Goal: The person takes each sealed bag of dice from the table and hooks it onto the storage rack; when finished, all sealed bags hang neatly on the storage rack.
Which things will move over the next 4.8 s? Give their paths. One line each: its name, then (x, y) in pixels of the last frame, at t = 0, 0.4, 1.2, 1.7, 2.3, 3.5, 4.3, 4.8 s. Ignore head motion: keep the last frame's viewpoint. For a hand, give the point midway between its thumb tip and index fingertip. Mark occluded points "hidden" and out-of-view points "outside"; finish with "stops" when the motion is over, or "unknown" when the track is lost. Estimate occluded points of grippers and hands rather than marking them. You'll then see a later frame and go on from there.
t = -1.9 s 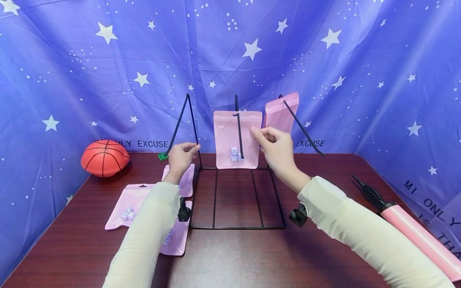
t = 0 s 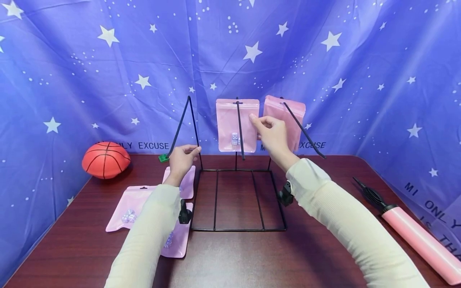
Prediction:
left hand: (202, 147) (202, 147) (202, 148) (202, 148) (202, 147) (200, 148) (191, 151) (173, 157)
right hand: (254, 119) (253, 119) (255, 118) (267, 125) (286, 148) (278, 157) (274, 152) (274, 153)

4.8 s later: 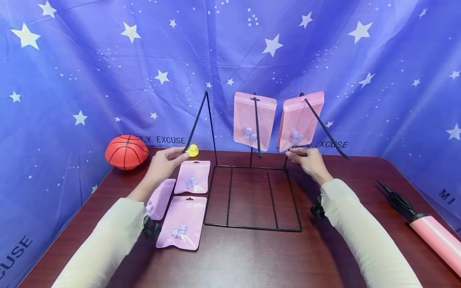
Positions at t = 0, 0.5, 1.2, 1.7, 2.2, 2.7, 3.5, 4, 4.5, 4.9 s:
pink sealed bag of dice: (158, 199) (158, 199) (158, 199) (148, 201) (148, 200) (149, 199) (144, 197) (136, 199) (141, 196) hidden
left hand: (189, 153) (156, 172) (142, 189) (145, 189) (147, 192) (146, 190) (135, 183) (131, 183) (138, 178) (159, 183)

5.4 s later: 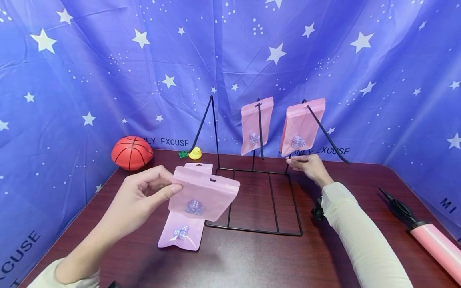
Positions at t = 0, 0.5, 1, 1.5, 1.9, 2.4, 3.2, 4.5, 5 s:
pink sealed bag of dice: (203, 194) (205, 177) (200, 175) (198, 175) (198, 178) (223, 187) (254, 187) (259, 162) (257, 151)
left hand: (182, 188) (183, 173) (179, 170) (177, 169) (177, 171) (200, 180) (233, 180) (242, 155) (242, 144)

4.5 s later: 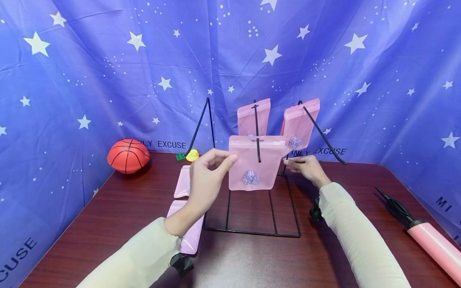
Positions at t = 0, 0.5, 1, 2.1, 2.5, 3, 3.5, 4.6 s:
pink sealed bag of dice: (256, 163) (254, 153) (255, 146) (252, 128) stops
left hand: (239, 156) (239, 145) (240, 139) (239, 122) (240, 121) (240, 120) (228, 133) (177, 202)

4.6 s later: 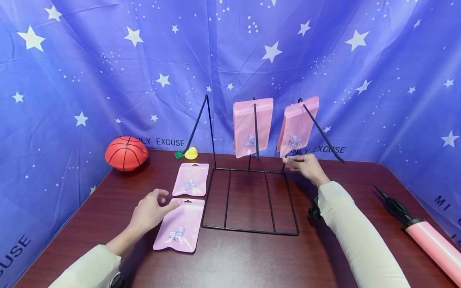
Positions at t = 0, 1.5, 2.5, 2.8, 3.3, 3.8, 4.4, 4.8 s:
pink sealed bag of dice: (180, 226) (178, 227) (171, 226) (172, 224) (180, 211) (187, 193) (184, 176) (188, 172)
left hand: (176, 201) (177, 216) (173, 213) (175, 212) (182, 204) (182, 189) (180, 169) (183, 165)

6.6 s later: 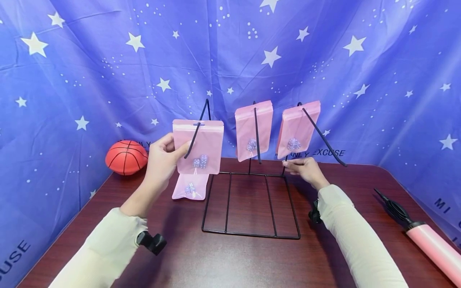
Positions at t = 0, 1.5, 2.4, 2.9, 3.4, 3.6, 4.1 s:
pink sealed bag of dice: (198, 147) (205, 128) stops
left hand: (194, 141) (198, 120) (200, 118) (193, 119) (175, 134) (178, 147) (185, 167)

